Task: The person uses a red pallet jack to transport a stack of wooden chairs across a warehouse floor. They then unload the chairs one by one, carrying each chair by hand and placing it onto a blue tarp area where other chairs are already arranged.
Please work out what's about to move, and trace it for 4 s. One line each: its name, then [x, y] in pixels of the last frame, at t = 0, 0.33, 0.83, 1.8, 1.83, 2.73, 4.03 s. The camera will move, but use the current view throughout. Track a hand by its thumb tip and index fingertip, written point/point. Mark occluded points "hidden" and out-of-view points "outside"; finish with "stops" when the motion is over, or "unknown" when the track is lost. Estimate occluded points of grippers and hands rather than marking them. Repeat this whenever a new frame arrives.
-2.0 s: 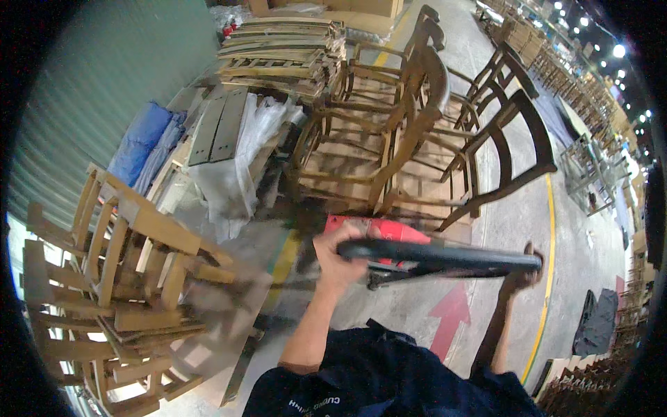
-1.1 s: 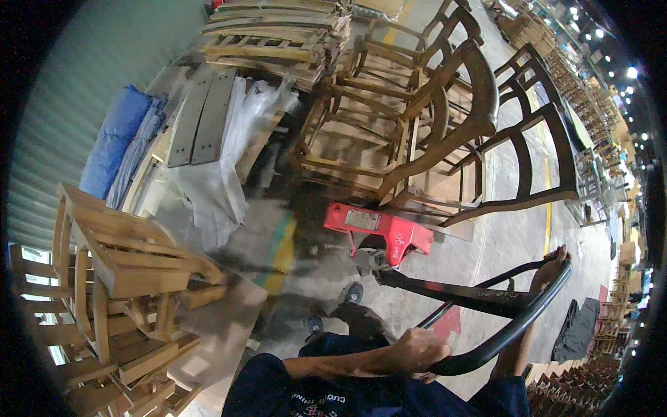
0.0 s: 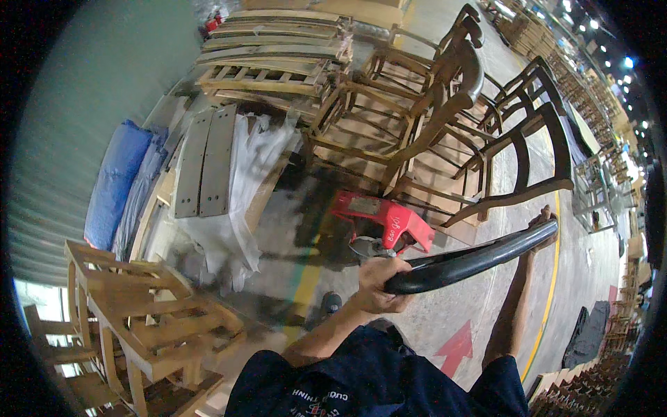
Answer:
red pallet jack with black handle: [389, 223] [386, 204] [382, 175] [387, 154] [387, 154] [386, 174] [426, 236]
pallet load of wooden chairs: [438, 130] [432, 115] [428, 96] [428, 78] [428, 79] [432, 97] [469, 134]
left hand: [418, 290]/[407, 275] [395, 248]/[384, 236] [386, 212]/[374, 200] [383, 106]/[373, 110] [381, 103]/[375, 105] [381, 265]/[373, 267] [422, 312]/[411, 323]
right hand: [546, 205]/[542, 214] [540, 194]/[534, 205] [535, 184]/[529, 193] [524, 215]/[526, 221] [519, 217]/[521, 222] [498, 195]/[501, 207] [508, 223]/[511, 230]

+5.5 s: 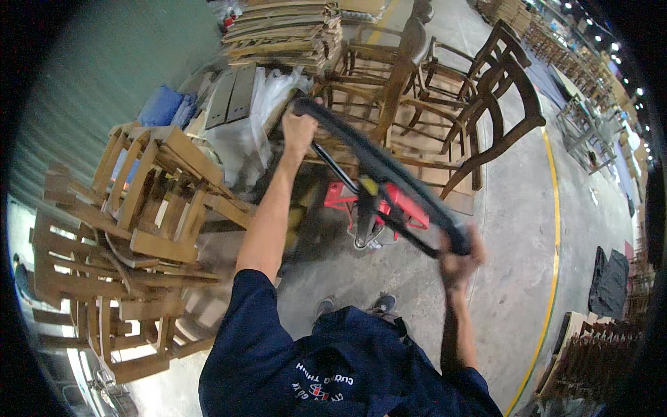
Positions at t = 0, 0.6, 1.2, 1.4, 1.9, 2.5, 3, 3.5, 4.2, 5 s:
red pallet jack with black handle: [373, 206] [375, 208] [376, 206] [373, 195] [371, 134] [373, 134] [393, 96] [420, 74] [420, 71] [452, 37]
pallet load of wooden chairs: [419, 104] [410, 110] [403, 106] [402, 106] [397, 72] [398, 67] [415, 42] [436, 31] [427, 31] [453, 15]
left hand: [311, 108]/[309, 111] [321, 228]/[301, 240] [340, 282]/[320, 294] [305, 280]/[294, 282] [254, 158]/[256, 164] [344, 105]/[336, 97] [349, 48]/[348, 51] [365, 35]/[363, 38] [418, 36]/[415, 35] [423, 11]/[420, 13]
right hand: [441, 234]/[453, 229] [537, 289]/[539, 294] [541, 217]/[544, 219] [508, 175]/[512, 181] [485, 143]/[488, 149] [496, 131]/[500, 133] [485, 85]/[490, 86] [481, 63]/[487, 64] [504, 68]/[506, 70] [492, 38]/[495, 37]

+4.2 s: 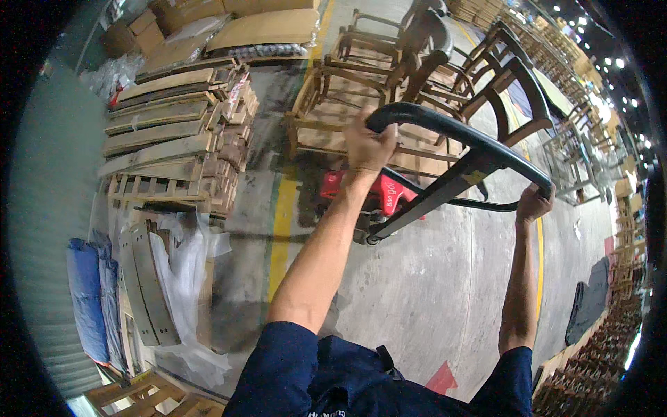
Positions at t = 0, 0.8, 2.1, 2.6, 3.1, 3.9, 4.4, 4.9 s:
red pallet jack with black handle: [384, 198] [459, 85] [425, 27] [421, 16] [417, 8] outside outside outside
pallet load of wooden chairs: [412, 89] [463, 24] outside outside outside outside outside outside
left hand: [388, 121]/[382, 116] [407, 19]/[399, 23] outside outside outside outside stops
right hand: [538, 179]/[539, 180] [524, 72]/[529, 72] [468, 22]/[473, 22] [448, 12]/[452, 10] [449, 6]/[452, 5] outside outside outside

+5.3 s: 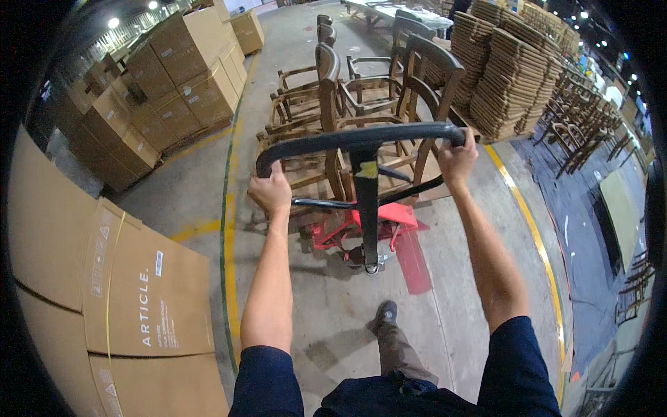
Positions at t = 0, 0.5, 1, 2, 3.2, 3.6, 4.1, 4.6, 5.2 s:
red pallet jack with black handle: [367, 223] [353, 145] [337, 98] [320, 48] [311, 28] [311, 23] [309, 18] stops
pallet load of wooden chairs: [349, 106] [337, 65] [324, 43] [312, 18] [308, 8] [308, 6] [306, 3] stops
left hand: [274, 161]/[269, 159] [276, 108]/[272, 111] [293, 75]/[289, 75] [279, 41]/[278, 42] [282, 28]/[281, 30] [280, 22]/[279, 25] [288, 15]/[287, 16] [288, 12]/[286, 13] [291, 10]/[290, 11]
right hand: [449, 138]/[457, 134] [404, 87]/[412, 80] [393, 59]/[398, 55] [349, 22]/[352, 19] [333, 12]/[335, 10] [328, 8]/[329, 6] [331, 5]/[332, 3] [327, 2]/[328, 1] [326, 2]/[327, 1]

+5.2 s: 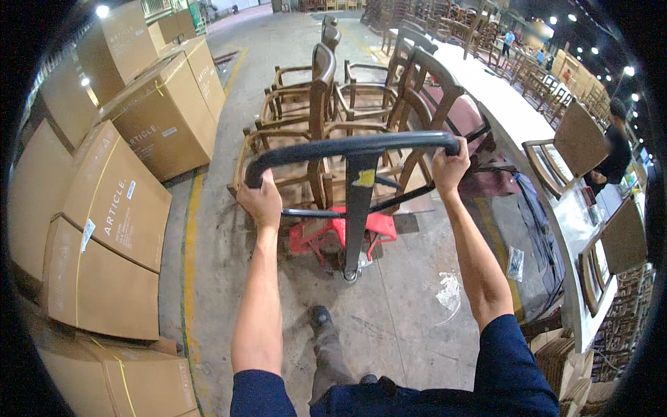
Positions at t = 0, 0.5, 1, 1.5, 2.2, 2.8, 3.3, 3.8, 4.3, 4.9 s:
red pallet jack with black handle: [349, 229] [338, 146] [334, 95] [330, 72] [344, 43] [336, 29] [329, 24] [332, 21] [338, 21] [340, 16]
pallet load of wooden chairs: [336, 115] [328, 66] [330, 42] [325, 30] [336, 14] [339, 8] [334, 6] [335, 5] [342, 5] [341, 3]
left hand: [265, 169]/[261, 167] [289, 102]/[286, 103] [282, 70]/[281, 71] [287, 51]/[285, 53] [317, 25]/[314, 27] [292, 20]/[291, 23] [286, 17]/[284, 19] [295, 11]/[295, 15] [302, 10]/[302, 12] [312, 9]/[312, 10]
right hand: [443, 145]/[449, 142] [425, 99]/[428, 94] [389, 62]/[392, 59] [374, 42]/[377, 40] [382, 24]/[384, 23] [345, 14]/[347, 12] [339, 13]/[341, 10] [344, 10]/[345, 7] stops

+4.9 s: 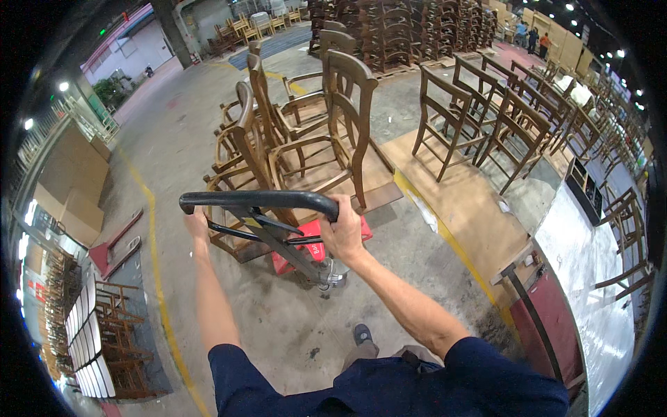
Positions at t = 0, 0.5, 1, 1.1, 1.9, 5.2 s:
red pallet jack with black handle: [315, 247] [325, 187] [339, 147] [339, 138] [314, 135] [343, 104]
pallet load of wooden chairs: [290, 141] [300, 112] [304, 95] [302, 91] [283, 80] [326, 64]
left hand: [199, 203]/[201, 210] [225, 145]/[229, 150] [238, 138]/[241, 143] [237, 142]/[237, 145] [343, 74]/[337, 68] [342, 93]/[343, 89]
right hand: [324, 213]/[331, 199] [340, 149]/[344, 136] [352, 121]/[353, 109] [354, 122]/[353, 110] [353, 112]/[358, 110] unknown

